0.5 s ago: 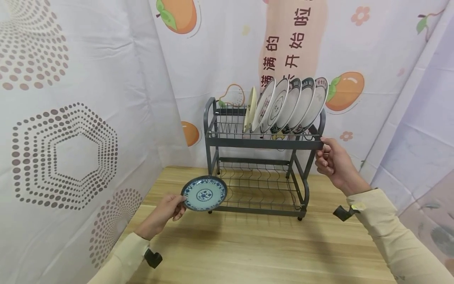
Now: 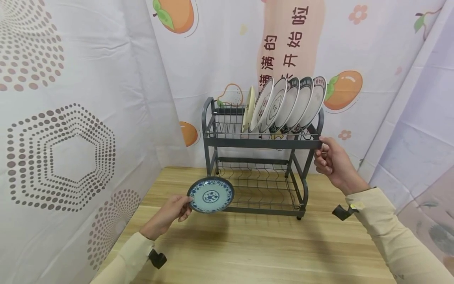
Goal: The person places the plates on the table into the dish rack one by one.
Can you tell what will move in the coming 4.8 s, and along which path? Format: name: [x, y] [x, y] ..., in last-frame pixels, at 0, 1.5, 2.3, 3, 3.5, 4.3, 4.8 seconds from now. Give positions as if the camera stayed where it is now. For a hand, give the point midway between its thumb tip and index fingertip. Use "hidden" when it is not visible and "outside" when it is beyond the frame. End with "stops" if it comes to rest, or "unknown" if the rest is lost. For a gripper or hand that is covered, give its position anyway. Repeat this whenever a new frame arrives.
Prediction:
blue floral patterned plate: [211, 195] [228, 203] [235, 207] [244, 203] [247, 200] [247, 189] [245, 178]
left hand: [188, 206] [206, 212] [212, 216] [195, 178] [200, 144] stops
right hand: [321, 146] [252, 213] [254, 217] [266, 210] [269, 207] [274, 194] [276, 179]

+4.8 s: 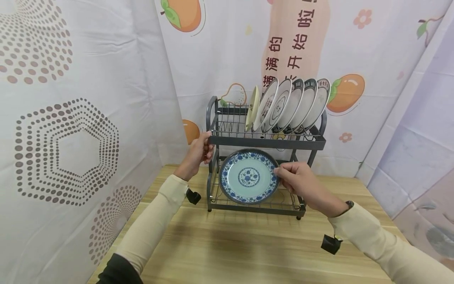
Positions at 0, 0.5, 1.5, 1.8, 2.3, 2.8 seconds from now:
blue floral patterned plate: [249, 177] [248, 152] [250, 110] [251, 101] [245, 96] [241, 94]
right hand: [280, 178] [275, 153] [276, 110] [276, 99] [260, 94] [248, 93]

